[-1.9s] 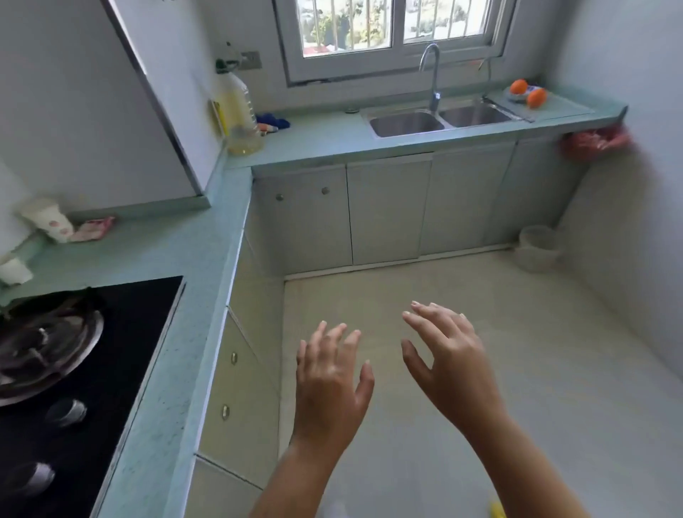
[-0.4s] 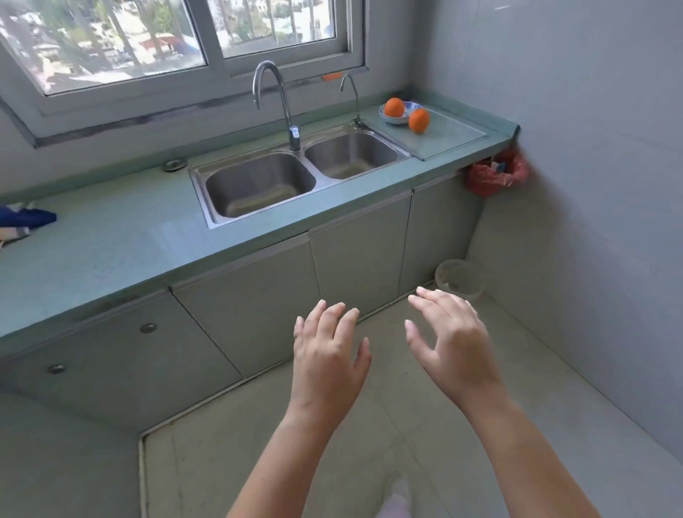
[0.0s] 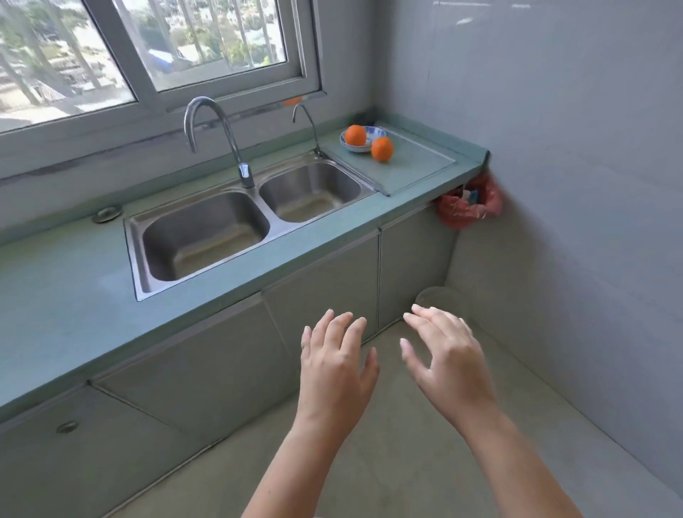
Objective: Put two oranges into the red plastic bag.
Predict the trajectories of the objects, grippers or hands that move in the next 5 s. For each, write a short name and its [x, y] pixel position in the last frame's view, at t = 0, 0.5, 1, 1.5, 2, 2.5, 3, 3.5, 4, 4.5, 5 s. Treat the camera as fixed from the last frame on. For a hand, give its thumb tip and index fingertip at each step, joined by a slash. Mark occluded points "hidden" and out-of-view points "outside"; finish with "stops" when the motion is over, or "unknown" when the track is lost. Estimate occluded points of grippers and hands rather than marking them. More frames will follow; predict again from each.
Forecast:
orange: [355, 136] [355, 136] [355, 136] [355, 136] [355, 136] [357, 134] [357, 137] [358, 129] [342, 125] [325, 131] [312, 155]
orange: [382, 150] [382, 150] [382, 150] [382, 150] [382, 150] [382, 149] [379, 145] [379, 147] [368, 136] [353, 133] [340, 141]
left hand: [369, 349]/[360, 327] [359, 222]/[355, 215] [337, 173]/[336, 170] [351, 140]/[349, 136] [362, 123]/[360, 122] [361, 137]/[355, 128] [364, 138]/[355, 126] [365, 129]/[354, 117] [350, 125]/[336, 113] [335, 128]/[318, 121] [325, 149]/[301, 144]
right hand: [405, 338]/[406, 317] [382, 219]/[387, 216] [364, 163]/[369, 164] [375, 130]/[379, 130] [385, 125]/[388, 127] [377, 144]/[382, 140] [372, 143]/[377, 132] [370, 147]/[375, 134] [361, 138]/[364, 121] [347, 137]/[348, 117] [334, 144]/[332, 126]

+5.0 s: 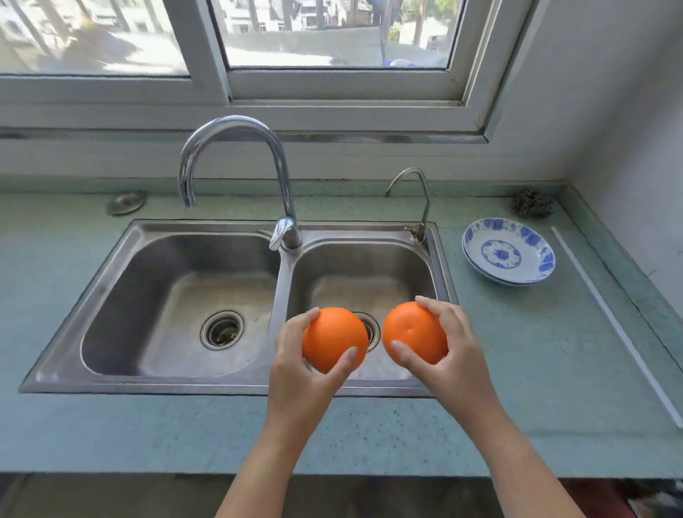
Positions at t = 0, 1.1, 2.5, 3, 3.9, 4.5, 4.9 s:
orange: [334, 341] outside hidden hidden hidden hidden hidden
orange: [415, 334] outside hidden hidden hidden hidden hidden
left hand: [364, 352]/[324, 309] outside unknown
right hand: [392, 348]/[414, 297] outside unknown

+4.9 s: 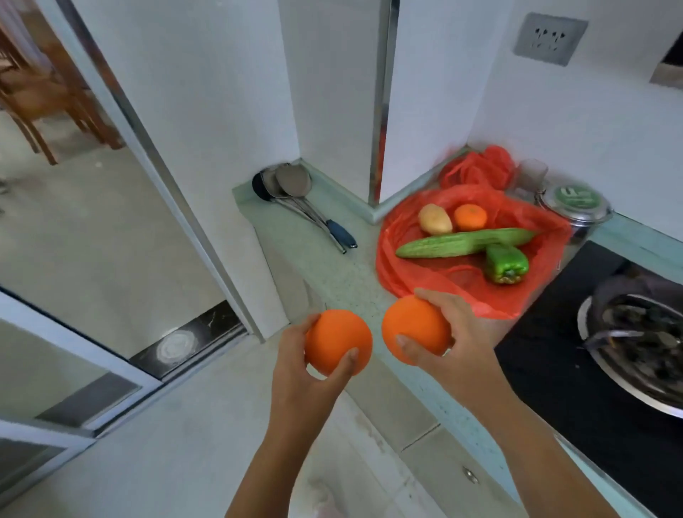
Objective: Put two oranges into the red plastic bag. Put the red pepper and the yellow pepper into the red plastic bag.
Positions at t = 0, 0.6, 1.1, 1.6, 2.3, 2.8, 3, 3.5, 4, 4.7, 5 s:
orange: [338, 343] [335, 253] [402, 214] [437, 247] [438, 263] stops
orange: [416, 329] [394, 245] [453, 218] [481, 256] [478, 272] [476, 266] stops
left hand: [358, 357]/[323, 313] [341, 250]/[327, 226] [409, 210]/[404, 186] [443, 246]/[448, 222] [447, 267]/[455, 241] [448, 261]/[459, 239] [446, 253]/[456, 240] [431, 239]/[445, 232] [398, 253]/[419, 254] [361, 324]/[391, 334] [306, 394]/[341, 411]
right hand: [396, 340]/[414, 289] [371, 245]/[390, 209] [434, 208]/[460, 186] [465, 239]/[495, 224] [464, 254]/[488, 248] [473, 250]/[489, 250] [475, 262]/[493, 257] [457, 254]/[474, 256] [408, 274]/[429, 284] [349, 360]/[375, 384] [275, 455]/[301, 492]

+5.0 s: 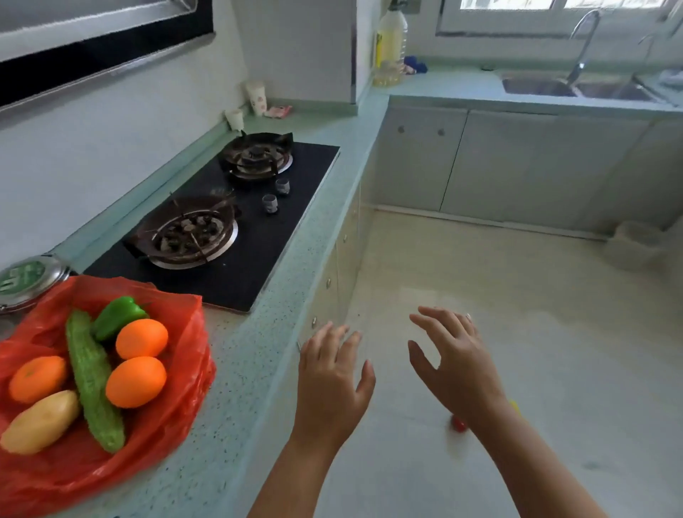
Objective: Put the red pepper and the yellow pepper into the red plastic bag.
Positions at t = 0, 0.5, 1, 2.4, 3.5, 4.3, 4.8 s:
left hand: [365, 358]/[356, 334] [553, 388]/[536, 361] [645, 400]/[620, 374] [559, 318]/[542, 310] [479, 392]/[473, 386] [474, 420]/[462, 409] [472, 426]/[465, 408]
right hand: [412, 338]/[412, 320] [640, 378]/[629, 355] outside [615, 320]/[609, 312] [519, 392]/[521, 385] [504, 417]/[506, 402] [505, 421]/[505, 404]

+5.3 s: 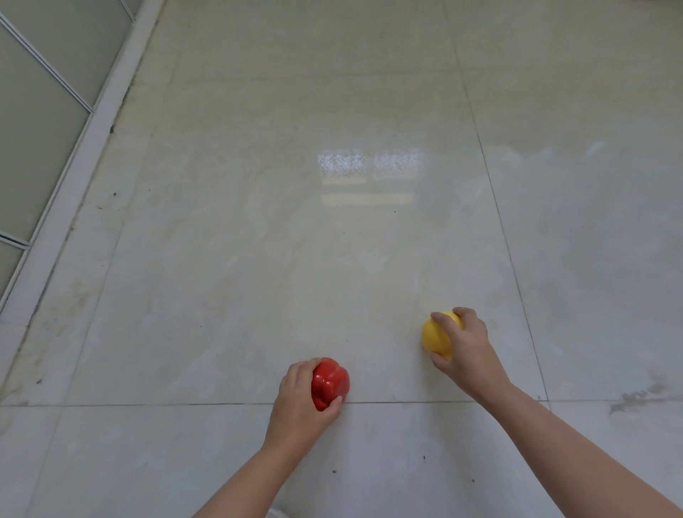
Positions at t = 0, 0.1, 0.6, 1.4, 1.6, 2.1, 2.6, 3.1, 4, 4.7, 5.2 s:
red bell pepper: [329, 383] [327, 382] [329, 361] [247, 248] hidden hidden hidden hidden hidden hidden hidden
yellow pepper: [441, 334] [440, 334] [433, 331] [573, 147] hidden hidden hidden hidden hidden hidden hidden
left hand: [341, 397]/[326, 359] [339, 397]/[323, 358] [341, 374]/[322, 334] [288, 284]/[220, 200] unknown
right hand: [434, 355]/[435, 315] [432, 355]/[433, 315] [419, 348]/[423, 308] [448, 275]/[483, 169] [603, 175]/outside unknown

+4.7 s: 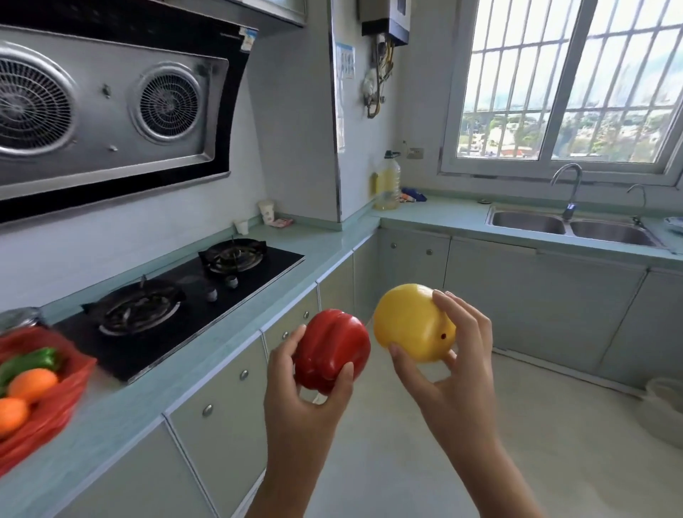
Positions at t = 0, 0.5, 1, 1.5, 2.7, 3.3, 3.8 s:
red bell pepper: [332, 350] [154, 357] outside outside outside outside outside
yellow pepper: [414, 323] [227, 311] [49, 325] outside [4, 337] [21, 345] [22, 344]
left hand: [353, 370]/[310, 324] [176, 368]/[136, 340] [4, 390]/outside outside outside outside outside
right hand: [390, 352]/[430, 290] [211, 339]/[236, 283] [37, 349]/[55, 301] outside outside/[1, 324] [11, 354]/[19, 332] [13, 354]/[21, 328]

